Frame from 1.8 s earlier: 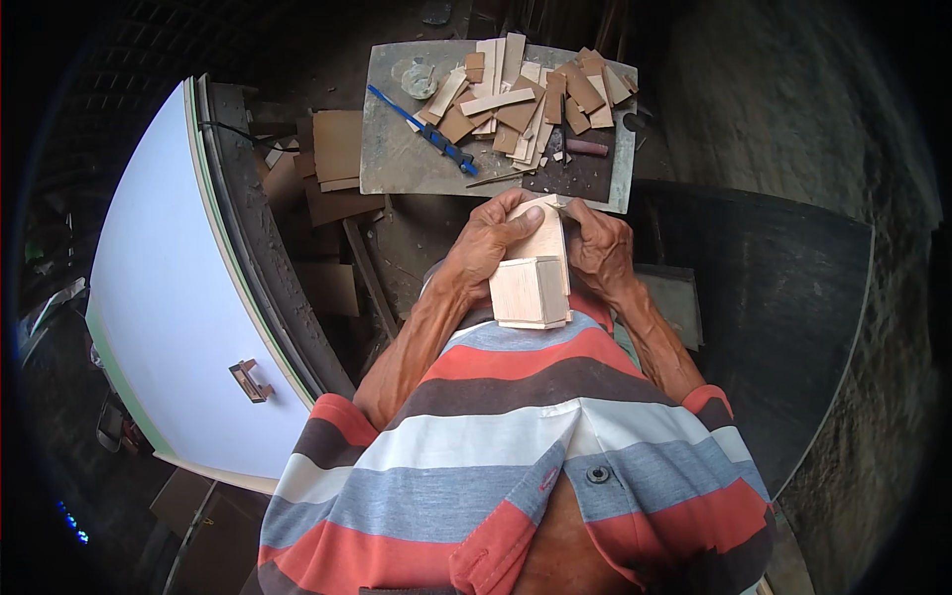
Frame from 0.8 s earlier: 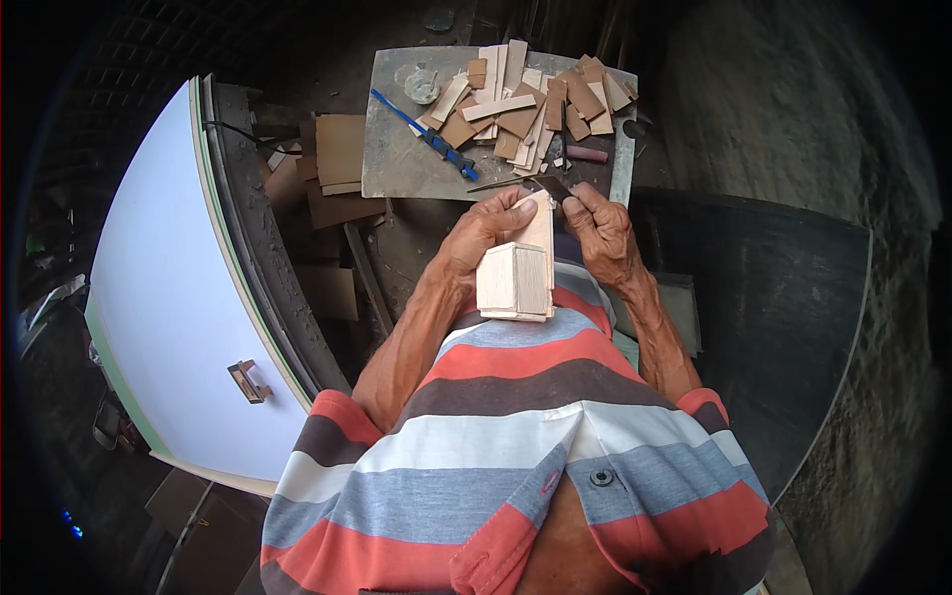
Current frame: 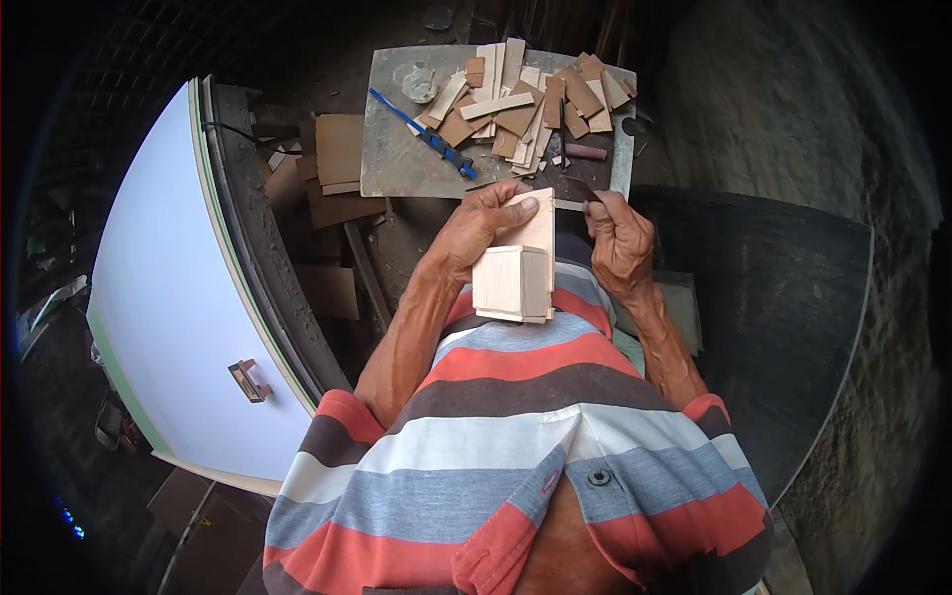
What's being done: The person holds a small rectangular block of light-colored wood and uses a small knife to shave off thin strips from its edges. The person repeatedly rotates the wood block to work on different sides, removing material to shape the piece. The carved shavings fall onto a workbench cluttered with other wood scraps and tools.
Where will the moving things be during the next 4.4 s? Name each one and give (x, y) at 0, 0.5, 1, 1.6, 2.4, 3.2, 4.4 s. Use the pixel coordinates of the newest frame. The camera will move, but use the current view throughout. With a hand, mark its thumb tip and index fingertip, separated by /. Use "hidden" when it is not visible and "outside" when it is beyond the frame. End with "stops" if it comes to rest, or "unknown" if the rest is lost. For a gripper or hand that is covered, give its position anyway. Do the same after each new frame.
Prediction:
light wooden block with a flat back panel: (519, 259) (529, 255) (538, 257) (526, 248) (513, 151) (491, 119) (489, 121)
small dark-bladed carving knife: (588, 195) (554, 198) (560, 199) (550, 194) (590, 141) (572, 142) (563, 151)
left hand: (534, 201)/(538, 205) (534, 195)/(538, 203) (535, 199)/(540, 203) (529, 193)/(533, 197) (508, 177)/(516, 165) (497, 133)/(515, 143) (490, 137)/(508, 150)
right hand: (585, 208)/(583, 210) (573, 221)/(566, 193) (573, 215)/(570, 196) (565, 207)/(564, 197) (574, 151)/(570, 182) (563, 159)/(557, 148) (555, 167)/(554, 160)

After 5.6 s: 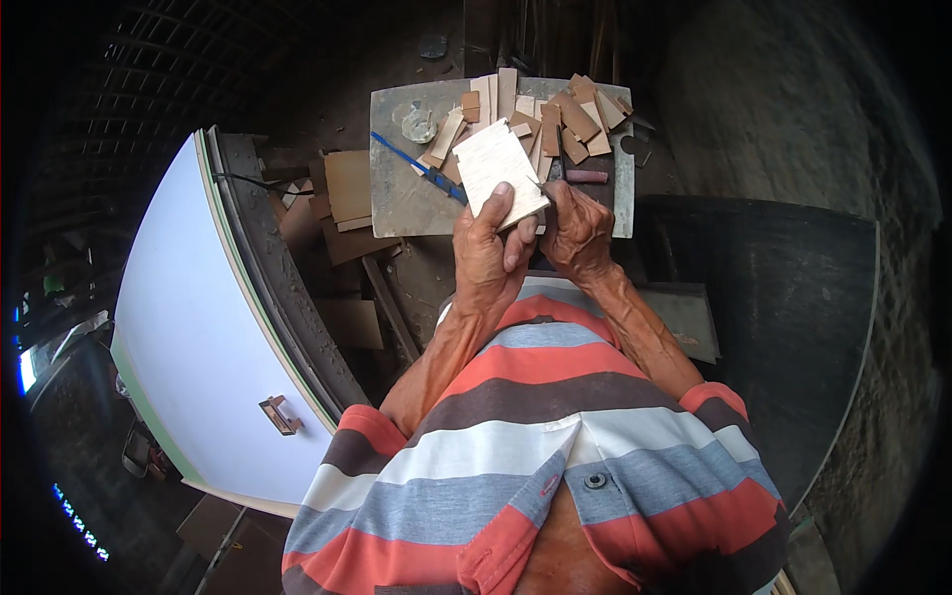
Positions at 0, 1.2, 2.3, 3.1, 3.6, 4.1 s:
light wooden block with a flat back panel: (500, 173) (541, 244) (541, 263) (528, 276) (526, 304) (527, 324)
small dark-bladed carving knife: hidden hidden (558, 206) (572, 203) (543, 234) (552, 257)
left hand: (497, 188)/(516, 197) (524, 229)/(517, 219) (523, 213)/(527, 196) (521, 225)/(528, 212) (521, 253)/(527, 238) (521, 266)/(527, 250)
right hand: (545, 207)/(543, 195) (552, 225)/(534, 229) (558, 219)/(559, 201) (575, 208)/(562, 213) (555, 228)/(558, 238) (561, 255)/(567, 273)

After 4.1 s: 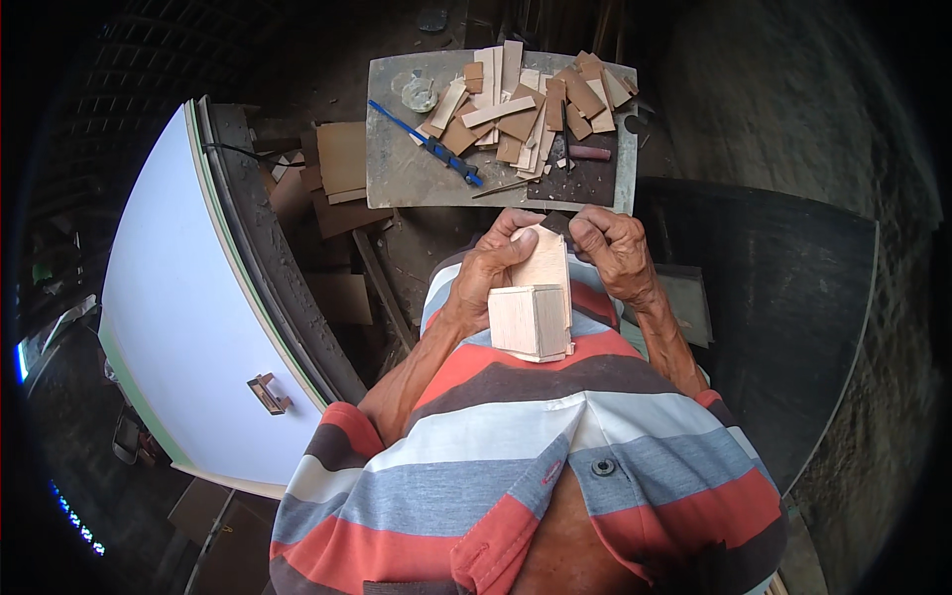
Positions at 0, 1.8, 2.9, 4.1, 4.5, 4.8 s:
small dark-bladed carving knife: (562, 226) (577, 233) (592, 218) (570, 240) (612, 206) (580, 220)
left hand: (530, 233)/(536, 218) (539, 226)/(547, 228) (534, 222)/(544, 226) (539, 231)/(548, 238) (545, 229)/(555, 237) (544, 230)/(554, 228)
right hand: (572, 224)/(576, 244) (590, 241)/(592, 241) (602, 227)/(595, 228) (579, 240)/(578, 253) (614, 216)/(600, 232) (586, 226)/(585, 249)

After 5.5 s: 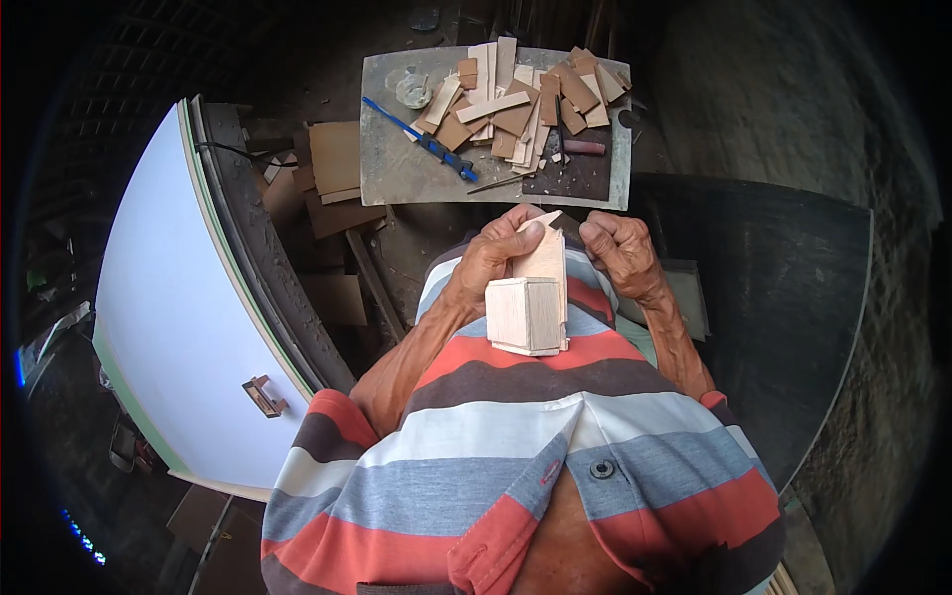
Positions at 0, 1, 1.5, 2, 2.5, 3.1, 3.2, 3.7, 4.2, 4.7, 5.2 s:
light wooden block with a flat back panel: (531, 287) (540, 268) (529, 212) (523, 242) (531, 258) (523, 259) (523, 264) (525, 286) (522, 290) (520, 285) (519, 261)
small dark-bladed carving knife: (573, 226) (587, 208) (567, 177) (551, 204) (553, 217) (563, 202) (562, 201) (558, 223) (597, 223) (557, 231) (572, 219)
left hand: (538, 224)/(551, 226) (547, 208)/(548, 208) (517, 165)/(511, 163) (513, 197)/(504, 194) (522, 217)/(512, 216) (524, 197)/(525, 201) (528, 202)/(532, 207) (531, 221)/(541, 221) (531, 226)/(540, 228) (526, 219)/(535, 224) (528, 202)/(540, 203)
right hand: (582, 224)/(595, 254) (600, 212)/(584, 214) (583, 195)/(581, 179) (563, 221)/(564, 212) (560, 229)/(569, 234) (574, 209)/(565, 221) (571, 207)/(565, 222) (571, 221)/(573, 245) (598, 232)/(593, 232) (568, 238)/(564, 224) (580, 230)/(571, 232)

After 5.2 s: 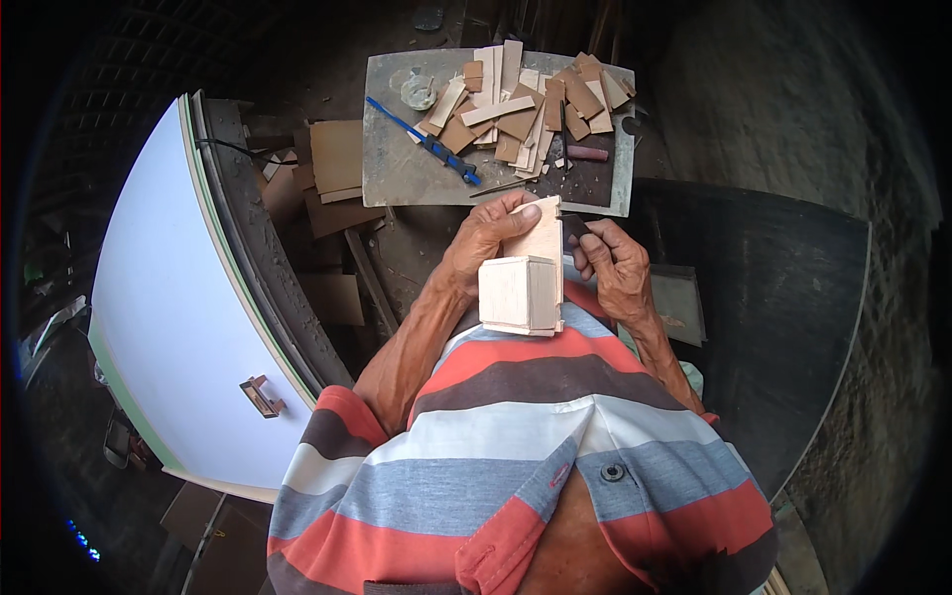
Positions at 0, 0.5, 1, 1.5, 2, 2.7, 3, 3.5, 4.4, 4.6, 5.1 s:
light wooden block with a flat back panel: (525, 269) (539, 195) (538, 202) (546, 211) (587, 243) (600, 275) (600, 255) (599, 263) (604, 248) (602, 244) (599, 201)
small dark-bladed carving knife: (577, 228) (567, 145) (567, 146) (580, 171) (626, 198) (627, 174) (668, 186) (638, 203) (639, 190) (626, 189) (632, 158)
left hand: (536, 210)/(546, 212) (523, 154)/(530, 154) (523, 165)/(523, 161) (539, 160)/(548, 154) (597, 185)/(597, 187) (623, 208)/(621, 204) (608, 188)/(604, 191) (609, 196)/(607, 192) (609, 183)/(603, 183) (606, 177)/(601, 179) (586, 153)/(578, 154)
right hand: (585, 239)/(576, 240) (566, 158)/(555, 167) (542, 160)/(547, 164) (591, 181)/(579, 187) (634, 209)/(628, 207) (643, 177)/(643, 196) (677, 177)/(674, 200) (647, 194)/(645, 216) (651, 180)/(649, 200) (640, 174)/(639, 195) (643, 167)/(630, 167)

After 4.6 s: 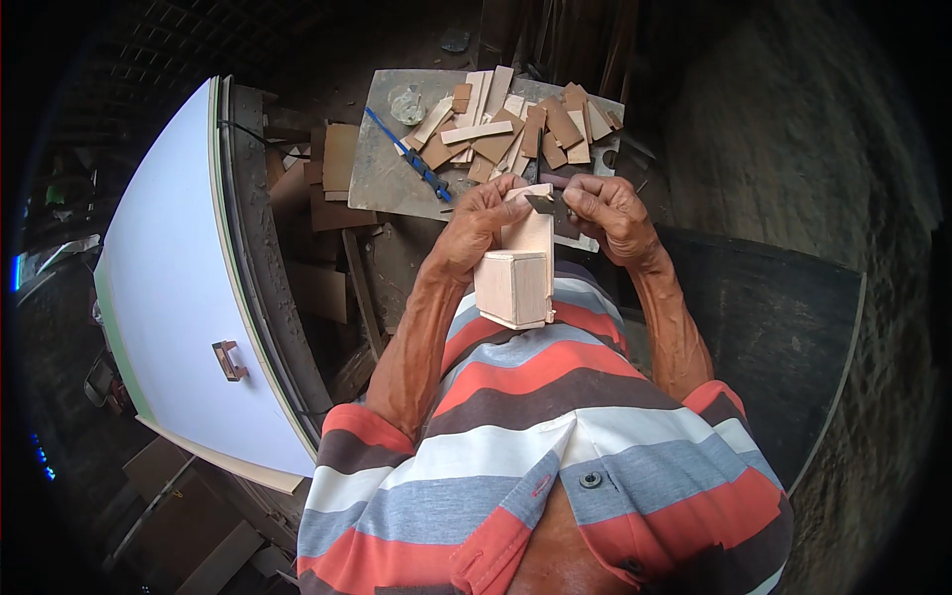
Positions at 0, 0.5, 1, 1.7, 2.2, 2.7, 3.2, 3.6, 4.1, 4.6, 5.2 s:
light wooden block with a flat back panel: (519, 260) (533, 220) (528, 211) (519, 210) (511, 191) (502, 226) (510, 235) (516, 236) (507, 225) (513, 225) (505, 224)
small dark-bladed carving knife: (552, 207) (569, 177) (554, 168) (546, 147) (549, 143) (539, 152) (523, 198) (531, 198) (540, 187) (531, 191) (550, 168)
left hand: (529, 193)/(528, 195) (522, 171)/(518, 172) (508, 171)/(497, 173) (500, 174)/(487, 169) (492, 165)/(478, 157) (507, 201)/(511, 187) (508, 208)/(488, 154) (520, 218)/(500, 170) (514, 211)/(498, 163) stops
right hand: (567, 192)/(567, 214) (578, 187)/(567, 187) (573, 169)/(566, 164) (548, 171)/(549, 166) (557, 156)/(559, 164) (552, 161)/(543, 173) (537, 202)/(534, 195) (539, 205)/(541, 199) (553, 199)/(549, 196) (539, 199)/(540, 195) (556, 182)/(553, 193)

